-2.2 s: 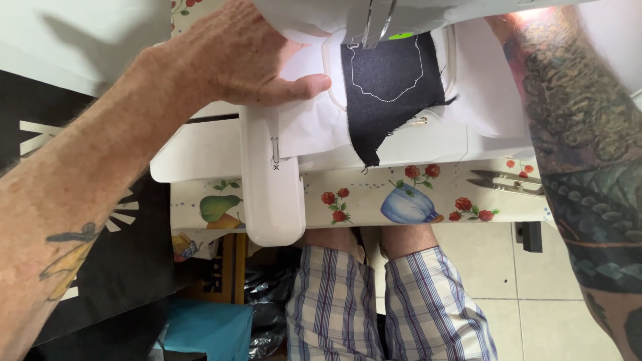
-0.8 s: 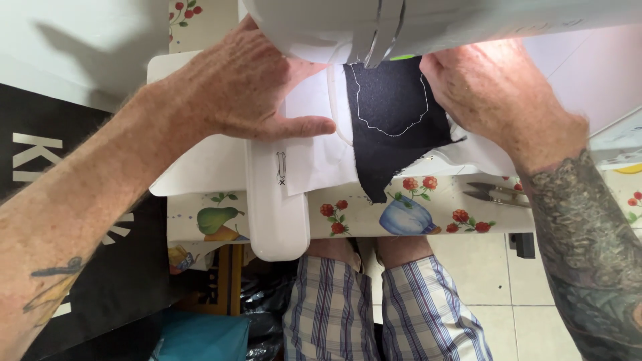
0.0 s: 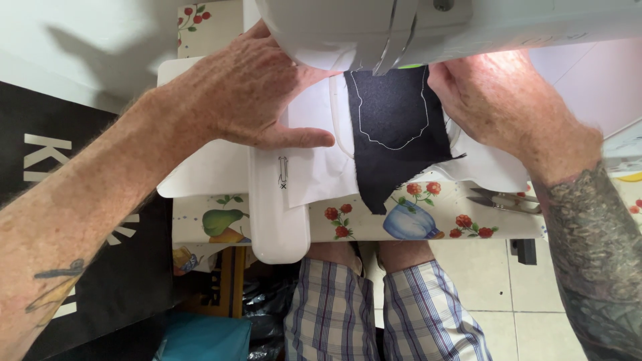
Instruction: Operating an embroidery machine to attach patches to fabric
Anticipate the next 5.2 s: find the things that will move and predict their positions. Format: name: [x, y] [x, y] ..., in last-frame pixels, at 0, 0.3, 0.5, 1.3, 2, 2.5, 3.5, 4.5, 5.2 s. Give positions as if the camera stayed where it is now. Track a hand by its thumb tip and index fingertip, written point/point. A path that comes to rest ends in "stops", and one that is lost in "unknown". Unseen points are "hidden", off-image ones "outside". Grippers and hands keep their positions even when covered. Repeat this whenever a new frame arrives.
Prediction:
left hand: [333, 148]/[340, 53] [331, 148]/[338, 62] [339, 149]/[335, 64] [330, 142]/[329, 62] [321, 123]/[320, 57] [310, 111]/[322, 48] [295, 100]/[309, 52] [288, 99]/[301, 59] [283, 103]/[296, 63]
right hand: [458, 71]/[457, 77] [464, 74]/[460, 76] [449, 65]/[458, 81] [446, 68]/[464, 91] [431, 56]/[440, 61] [427, 53]/[410, 26] [438, 68]/[414, 34] [463, 83]/[430, 69] [440, 78]/[431, 75]

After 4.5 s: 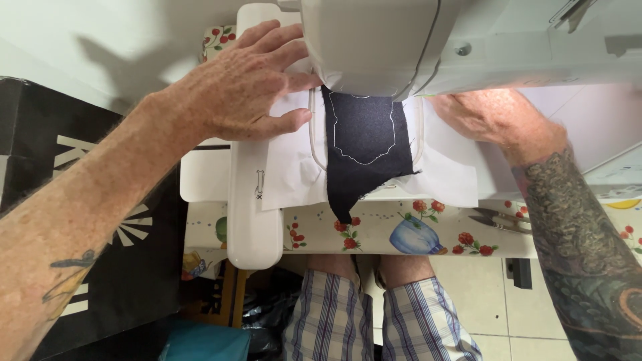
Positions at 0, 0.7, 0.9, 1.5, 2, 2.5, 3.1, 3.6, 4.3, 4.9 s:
left hand: [311, 118]/[322, 83] [306, 121]/[318, 86] [305, 123]/[317, 87] [305, 129]/[319, 93] [311, 121]/[319, 90] [337, 186]/[366, 171] [342, 168]/[349, 173] [338, 178]/[360, 169] [341, 174]/[371, 158] [332, 168]/[349, 139]
right hand: [466, 111]/[435, 97] [446, 105]/[436, 102] [450, 106]/[449, 107] [430, 102]/[443, 124] [428, 94]/[440, 116] [428, 126]/[413, 116] [406, 171]/[382, 161] [417, 159]/[389, 157] [418, 160]/[392, 151] [445, 126]/[427, 113]

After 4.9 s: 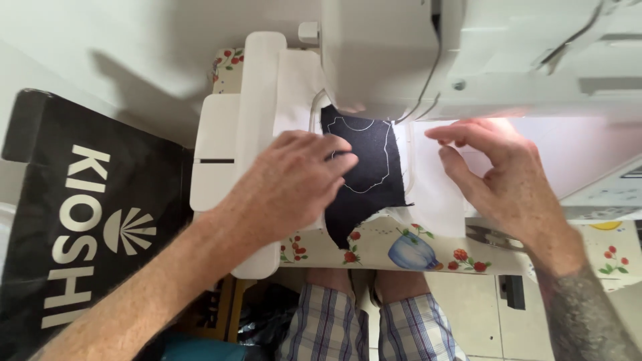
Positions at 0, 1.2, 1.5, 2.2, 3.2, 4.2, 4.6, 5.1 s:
embroidery hoop with white stabilizer and black fabric: [361, 151] [361, 151] [361, 151] [361, 151] [361, 151] [361, 151] [361, 151] [377, 152]
left hand: [338, 187]/[355, 161] [289, 244]/[292, 197] [284, 250]/[288, 203] [308, 262]/[322, 231] [328, 283]/[320, 239] [287, 230]/[271, 186] [384, 274]/[362, 215] [284, 177]/[242, 138]
right hand: [444, 153]/[427, 140] [434, 81]/[429, 89] [429, 84]/[425, 91] [488, 250]/[458, 208] outside [423, 101]/[427, 89] [339, 212]/[320, 186] [298, 212]/[303, 203]

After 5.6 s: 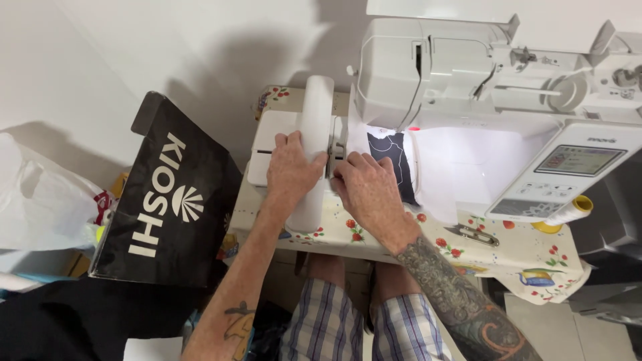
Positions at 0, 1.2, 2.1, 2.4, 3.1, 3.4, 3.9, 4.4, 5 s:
embroidery hoop with white stabilizer and black fabric: [389, 162] [413, 314] [513, 356] [531, 359] outside [549, 356] [543, 356] [527, 352] outside
left hand: [326, 157]/[297, 136] [364, 314]/[356, 286] [456, 334]/[478, 319] [479, 329]/[492, 323] [502, 337]/[510, 333] [480, 322]/[500, 323] [487, 327]/[502, 327] [471, 313]/[498, 325] [466, 348]/[487, 343]
right hand: [336, 182]/[340, 182] [513, 345]/[506, 325] outside outside outside outside outside outside outside

